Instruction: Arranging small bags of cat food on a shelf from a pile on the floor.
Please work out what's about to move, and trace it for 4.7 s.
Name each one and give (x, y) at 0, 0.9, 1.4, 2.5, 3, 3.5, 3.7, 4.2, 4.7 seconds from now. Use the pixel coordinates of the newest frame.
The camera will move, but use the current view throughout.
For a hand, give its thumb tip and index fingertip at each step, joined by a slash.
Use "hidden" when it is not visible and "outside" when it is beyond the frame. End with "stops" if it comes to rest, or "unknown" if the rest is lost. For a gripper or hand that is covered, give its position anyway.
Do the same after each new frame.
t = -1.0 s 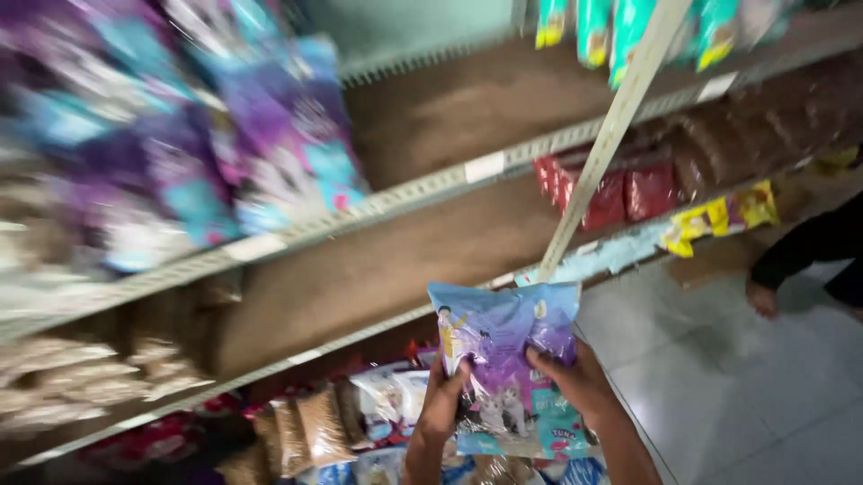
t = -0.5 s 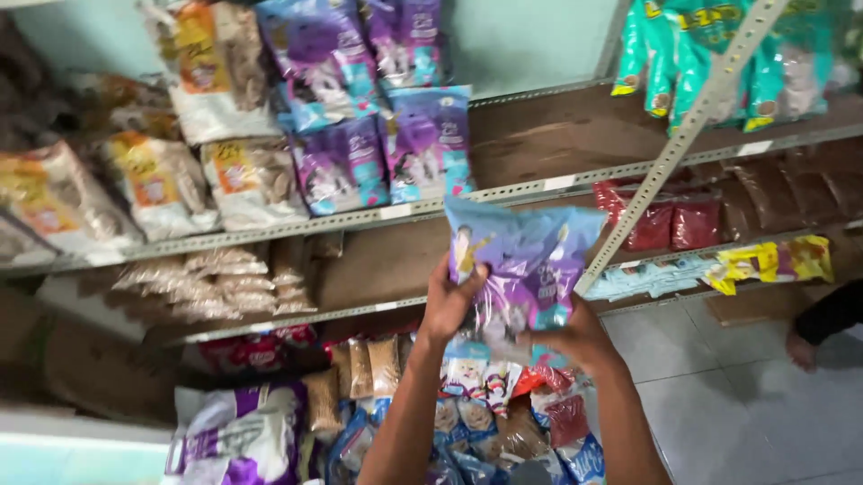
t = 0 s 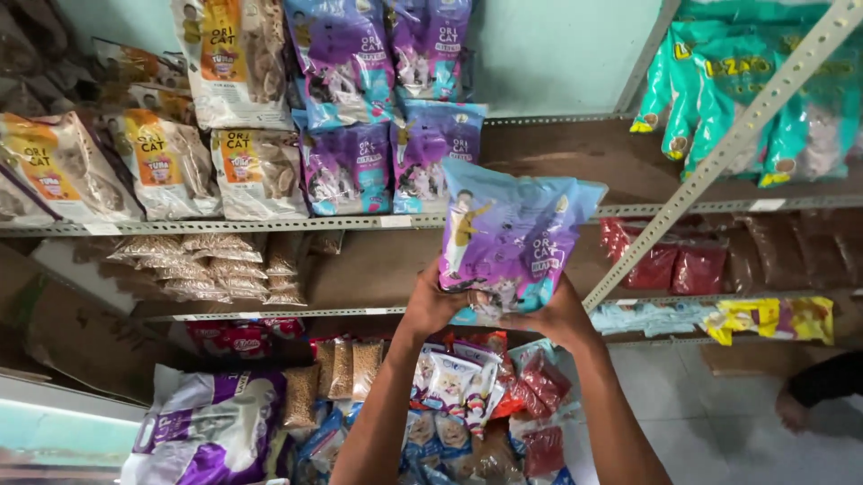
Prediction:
purple and blue Ori Cat kitten food bag: (508, 245) (537, 143) (498, 57) (480, 48) (440, 61) (440, 59) (435, 58) (434, 58) (430, 63)
left hand: (495, 300)/(475, 261) (448, 167)/(428, 141) (449, 161)/(432, 141) (449, 160)/(431, 140) (450, 168)/(430, 163) (449, 156)/(427, 127) (444, 155)/(431, 129) (447, 157)/(433, 130) (438, 162)/(431, 136)
right hand: (504, 321)/(528, 273) (516, 186)/(537, 160) (477, 85)/(500, 70) (465, 79)/(472, 65) (449, 94)/(449, 76) (433, 61)/(463, 31) (418, 76)/(413, 39) (412, 108)/(414, 64) (448, 170)/(446, 145)

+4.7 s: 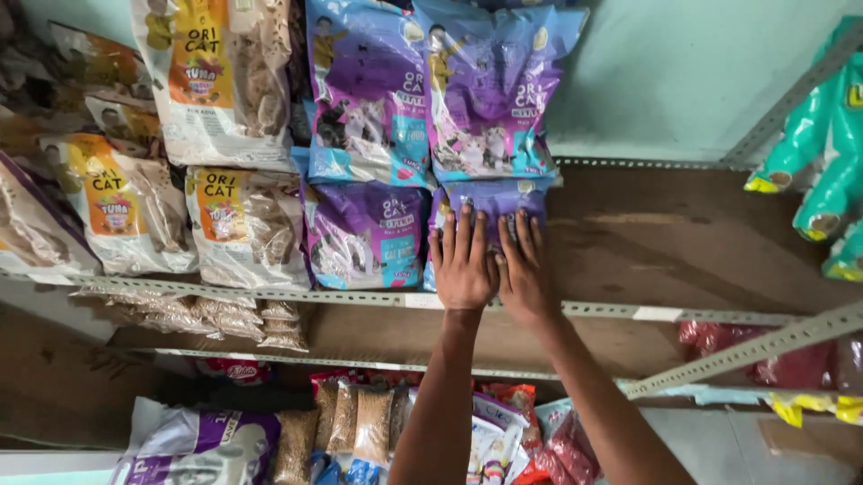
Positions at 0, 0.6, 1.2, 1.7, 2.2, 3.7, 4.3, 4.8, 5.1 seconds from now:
left hand: (489, 248)/(483, 212) (463, 417)/(457, 377) outside outside outside outside outside outside outside
right hand: (500, 254)/(502, 220) (488, 292)/(493, 244) outside outside outside outside outside outside outside

